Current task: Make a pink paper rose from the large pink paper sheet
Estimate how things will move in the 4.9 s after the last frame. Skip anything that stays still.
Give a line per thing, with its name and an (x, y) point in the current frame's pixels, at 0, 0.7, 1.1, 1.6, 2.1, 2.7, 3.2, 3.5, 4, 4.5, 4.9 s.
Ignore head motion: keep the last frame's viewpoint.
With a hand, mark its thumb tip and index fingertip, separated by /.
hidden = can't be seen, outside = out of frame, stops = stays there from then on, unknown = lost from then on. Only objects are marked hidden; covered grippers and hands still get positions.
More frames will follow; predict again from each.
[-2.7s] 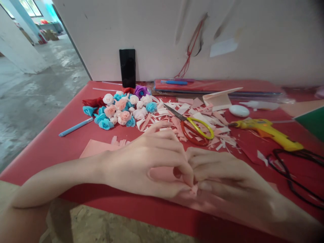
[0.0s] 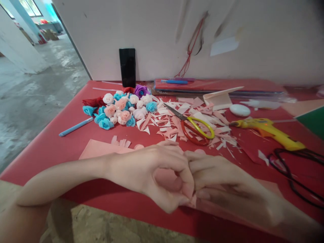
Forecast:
pink paper rosebud on wire stem: (192, 200) (192, 195) (190, 196) (182, 187) (180, 183) (181, 176) (182, 171) (184, 174) (192, 191) (187, 196) (184, 195)
left hand: (182, 198)/(183, 202) (191, 184)/(187, 186) (188, 214)/(187, 195) (176, 199)/(179, 188) (179, 189)/(177, 186) (184, 187)/(185, 182) (179, 172)/(189, 174) (173, 169)/(193, 173) (188, 190)/(188, 190) (186, 195)/(183, 193) (186, 192)/(175, 190)
right hand: (203, 201)/(189, 211) (200, 198)/(188, 205) (191, 192)/(186, 201) (183, 183)/(187, 198) (178, 182)/(181, 194) (185, 178)/(195, 191) (183, 171)/(192, 188) (182, 176)/(188, 185) (191, 186)/(191, 198) (184, 189)/(180, 204) (182, 187)/(183, 202)

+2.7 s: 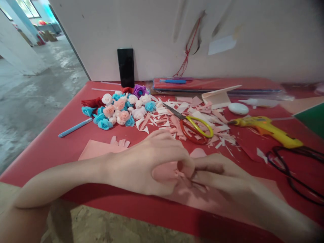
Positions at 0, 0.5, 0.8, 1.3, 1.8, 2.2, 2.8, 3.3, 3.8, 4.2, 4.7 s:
pink paper rosebud on wire stem: (180, 175) (181, 170) (183, 172) (190, 189) (185, 195) (183, 194) (187, 184) (189, 184) (184, 182) (191, 174) (191, 162)
left hand: (182, 186)/(184, 181) (177, 171)/(187, 172) (171, 168)/(191, 172) (187, 189)/(186, 188) (184, 193)/(181, 191) (184, 190)/(174, 189) (192, 176)/(184, 188) (192, 186)/(177, 187) (191, 174)/(178, 187) (188, 162)/(188, 181) (189, 164)/(187, 167)
right hand: (184, 177)/(194, 189) (181, 170)/(191, 187) (180, 175)/(187, 184) (189, 184)/(189, 196) (183, 188)/(179, 203) (181, 186)/(181, 201) (184, 181)/(186, 192) (186, 182)/(186, 189) (182, 177)/(184, 191) (190, 173)/(195, 184) (188, 164)/(193, 174)

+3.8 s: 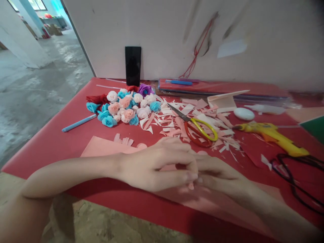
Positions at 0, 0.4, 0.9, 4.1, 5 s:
pink paper rosebud on wire stem: (192, 184) (200, 176) (199, 164) (203, 176) (208, 162)
left hand: (200, 176)/(186, 188) (198, 164)/(197, 183) (198, 166)/(197, 169) unknown
right hand: (189, 179)/(191, 192) (198, 175)/(201, 187) (196, 166)/(200, 177) (192, 172)/(186, 184) (197, 158)/(196, 171)

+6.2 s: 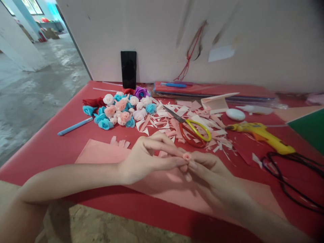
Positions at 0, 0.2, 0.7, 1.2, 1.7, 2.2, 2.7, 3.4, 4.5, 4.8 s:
pink paper rosebud on wire stem: (187, 157) (186, 156) (189, 161) (193, 169) (191, 171) (190, 170) (192, 170) (191, 176) (188, 168) (186, 162)
left hand: (186, 162)/(192, 161) (184, 162)/(190, 159) (188, 167)/(196, 162) (190, 178)/(202, 171) (189, 179)/(200, 174) (188, 175)/(202, 177) (188, 176)/(205, 174) (190, 182)/(199, 174) (187, 173)/(197, 169) (185, 166)/(196, 161)
right hand: (182, 162)/(186, 179) (182, 163)/(182, 176) (188, 162)/(181, 168) (187, 176)/(186, 195) (187, 178)/(186, 195) (187, 167)/(184, 177) (180, 176)/(185, 195) (190, 186)/(205, 209) (179, 175)/(180, 190) (186, 161)/(183, 175)

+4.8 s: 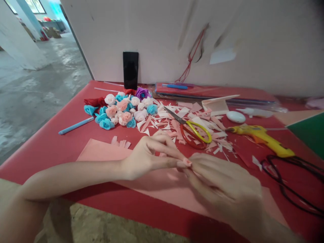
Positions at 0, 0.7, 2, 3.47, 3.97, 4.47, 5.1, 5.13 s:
pink paper rosebud on wire stem: (187, 163) (191, 167) (188, 200) (194, 175) (199, 175) (204, 175) (200, 174) (199, 174)
left hand: (186, 167)/(198, 162) (186, 170)/(199, 165) (186, 195)/(191, 210) (194, 177)/(195, 175) (199, 185)/(189, 183) (199, 181)/(192, 185) (193, 179)/(188, 181) (193, 179)/(188, 180)
right hand: (187, 162)/(184, 176) (182, 170)/(187, 194) (182, 203)/(181, 213) (193, 166)/(187, 177) unknown

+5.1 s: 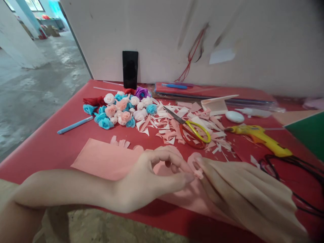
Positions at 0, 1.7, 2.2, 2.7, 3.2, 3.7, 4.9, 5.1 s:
pink paper rosebud on wire stem: (198, 174) (193, 172) (189, 173) (198, 175) (202, 180) (192, 155) (165, 162) (164, 161)
right hand: (198, 176)/(193, 178) (197, 171)/(194, 191) (190, 172)/(195, 204) (196, 173)/(186, 186) (201, 168)/(186, 170) (185, 157)/(186, 168) (162, 161)/(165, 172) (162, 162)/(167, 174)

